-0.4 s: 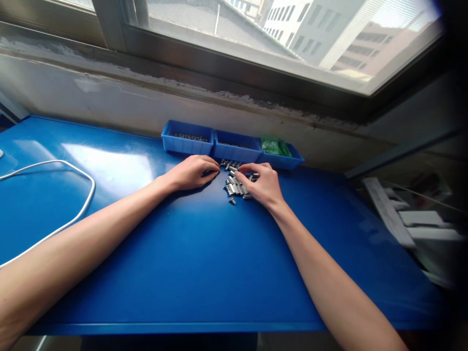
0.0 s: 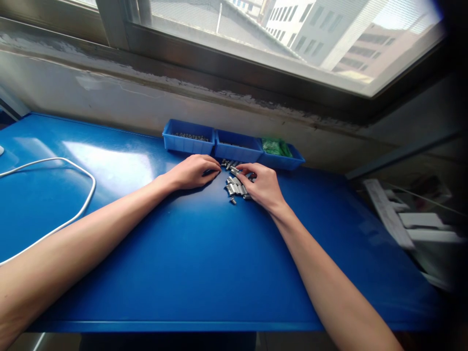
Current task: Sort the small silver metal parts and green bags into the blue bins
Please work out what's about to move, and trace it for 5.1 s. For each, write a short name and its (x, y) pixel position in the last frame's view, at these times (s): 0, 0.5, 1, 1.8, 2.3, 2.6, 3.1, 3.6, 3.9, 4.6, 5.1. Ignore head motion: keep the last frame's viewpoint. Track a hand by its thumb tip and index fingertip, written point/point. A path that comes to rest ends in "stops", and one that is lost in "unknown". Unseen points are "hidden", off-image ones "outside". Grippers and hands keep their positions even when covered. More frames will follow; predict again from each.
silver metal cylinder: (235, 171) (234, 170) (243, 157) (226, 141) stops
small silver screw: hidden hidden hidden hidden (220, 169) (216, 160) (207, 138) hidden hidden hidden hidden
silver metal cylinder: hidden hidden hidden hidden hidden hidden hidden hidden (234, 168) (242, 159) (247, 143)
left hand: (218, 173)/(223, 174) (218, 173)/(223, 174) (221, 173)/(228, 165) (218, 172)/(229, 169) (217, 169)/(224, 168) (220, 163)/(221, 154) (213, 132)/(204, 137) (216, 137)/(213, 141) (221, 160)/(220, 163) (219, 173)/(231, 166) (217, 169)/(222, 171)
right hand: (238, 173)/(234, 168) (236, 172)/(235, 169) (243, 154)/(245, 155) (247, 155)/(244, 156) (239, 165)/(235, 168) (239, 165)/(236, 168) (240, 165)/(237, 168) (233, 172)/(233, 168) (234, 172)/(234, 164) (243, 158)/(244, 158) (250, 132)/(249, 139)

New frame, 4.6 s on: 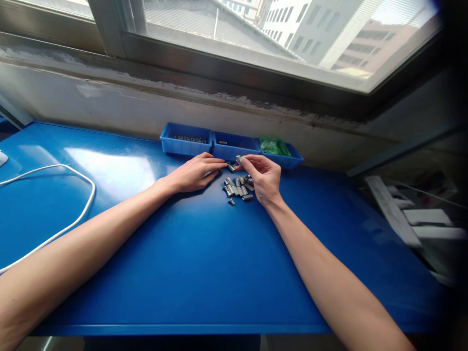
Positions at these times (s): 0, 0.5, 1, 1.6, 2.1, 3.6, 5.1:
silver metal cylinder: (239, 160) (243, 144) (229, 145) stops
small silver screw: hidden hidden hidden (218, 164) (191, 133) hidden hidden
small silver screw: hidden hidden hidden hidden (205, 175) (205, 175) (214, 169)
left hand: (217, 174)/(229, 168) (215, 171)/(220, 173) (216, 171)/(219, 174) (219, 168)/(218, 164) (192, 120)/(191, 126) (215, 171)/(220, 166) (212, 170)/(218, 164)
right hand: (239, 159)/(241, 159) (246, 133)/(246, 140) (245, 160)/(240, 164) (243, 161)/(238, 166) (243, 161)/(238, 167) (237, 165)/(240, 158) (245, 160)/(241, 163)

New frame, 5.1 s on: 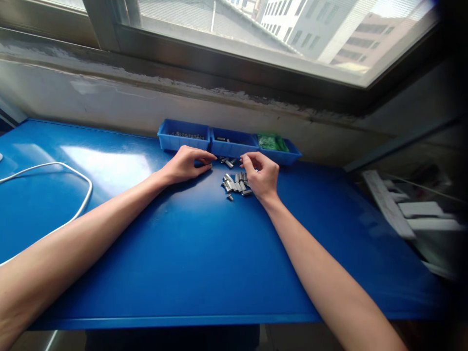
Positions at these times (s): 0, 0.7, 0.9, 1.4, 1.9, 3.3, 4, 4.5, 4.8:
small silver screw: (212, 164) (210, 151) (199, 132) hidden hidden hidden hidden hidden hidden
silver metal cylinder: hidden hidden hidden hidden (244, 164) (238, 158) (251, 133) hidden hidden
left hand: (211, 166)/(217, 160) (211, 154)/(213, 149) (202, 130)/(199, 129) (213, 163)/(218, 162) (212, 164)/(218, 164) (213, 164)/(217, 163) (219, 172)/(229, 158) (212, 165)/(220, 158) (213, 164)/(220, 161)
right hand: (244, 155)/(240, 158) (241, 157)/(238, 161) (242, 156)/(239, 161) (239, 164)/(235, 160) (244, 166)/(240, 161) (240, 159)/(240, 162) (249, 129)/(252, 129) (249, 156)/(245, 155) (244, 159)/(239, 159)

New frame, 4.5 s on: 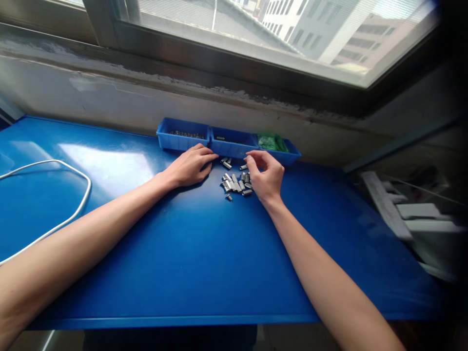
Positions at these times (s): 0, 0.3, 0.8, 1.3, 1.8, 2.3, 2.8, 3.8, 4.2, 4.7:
small silver screw: hidden hidden (215, 164) (198, 132) hidden hidden hidden hidden hidden hidden
silver metal cylinder: (227, 165) (227, 165) (227, 165) (227, 165) (227, 166) (227, 167) (228, 165) (232, 141) stops
left hand: (212, 164)/(220, 158) (213, 163)/(219, 160) (217, 167)/(217, 159) (201, 127)/(196, 127) (208, 145)/(211, 141) (209, 157)/(217, 155) (209, 157)/(216, 155) stops
right hand: (248, 156)/(245, 155) (243, 159)/(239, 159) (242, 160)/(238, 160) (241, 160)/(237, 163) (229, 167)/(227, 158) (229, 168)/(228, 170) (229, 165)/(228, 166) (232, 159)/(229, 161) (229, 166)/(227, 169) (232, 166)/(230, 160)

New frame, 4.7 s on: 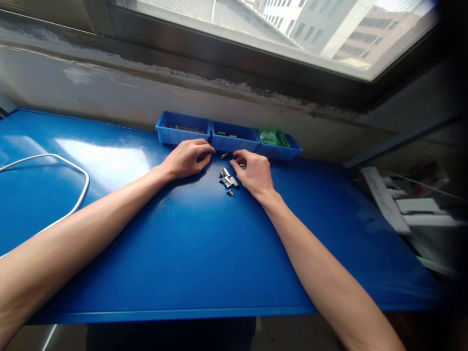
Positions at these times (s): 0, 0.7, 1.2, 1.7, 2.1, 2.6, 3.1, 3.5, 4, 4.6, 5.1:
silver metal cylinder: (234, 158) (234, 147) (249, 143) hidden hidden hidden hidden hidden hidden hidden hidden
small silver screw: (230, 192) (230, 192) (230, 192) (228, 196) (247, 205) stops
pile of small silver metal parts: (229, 178) (229, 178) (229, 178) (242, 179) (240, 178) (240, 175) (237, 171) (238, 170) stops
left hand: (209, 156)/(216, 154) (210, 156)/(217, 154) (210, 157)/(217, 155) (226, 197)/(235, 164) (228, 189)/(233, 166) (219, 168)/(223, 165) (214, 173)/(226, 173) (215, 173)/(224, 174) (218, 171)/(221, 173) (216, 172)/(222, 174) (218, 174)/(227, 174)
right hand: (232, 162)/(230, 156) (234, 148)/(236, 145) (253, 141)/(251, 135) (247, 160)/(255, 166) (242, 159)/(243, 158) (242, 191)/(242, 156) (238, 177)/(240, 153) (229, 177)/(233, 153) (227, 171)/(234, 150) (227, 170)/(234, 151) (233, 167)/(245, 165)

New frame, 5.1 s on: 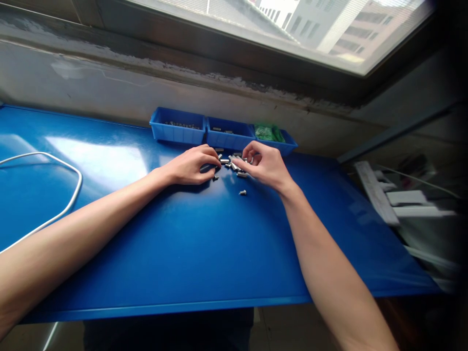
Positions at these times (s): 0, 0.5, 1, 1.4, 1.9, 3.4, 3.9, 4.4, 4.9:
small silver screw: (243, 193) (243, 193) (243, 193) (243, 193) (245, 199) (215, 178) stops
small dark metal screw: (215, 178) (215, 178) (215, 178) (215, 178) (215, 178) (215, 178) (215, 178) (219, 160) (218, 151)
silver metal cylinder: hidden hidden hidden hidden hidden (214, 145) (212, 126) hidden hidden
left hand: (215, 170)/(223, 170) (214, 170)/(223, 170) (214, 171)/(223, 170) (214, 170)/(223, 171) (206, 156)/(216, 160) (194, 138)/(205, 142) (191, 137)/(200, 141) (201, 147)/(212, 146) (201, 146)/(211, 145)
right hand: (230, 162)/(241, 160) (235, 194)/(242, 187) (235, 188)/(240, 183) (236, 182)/(238, 177) (245, 198)/(253, 190) (209, 145)/(213, 144) (210, 127)/(209, 126) (226, 158)/(222, 152) (220, 156)/(218, 150)

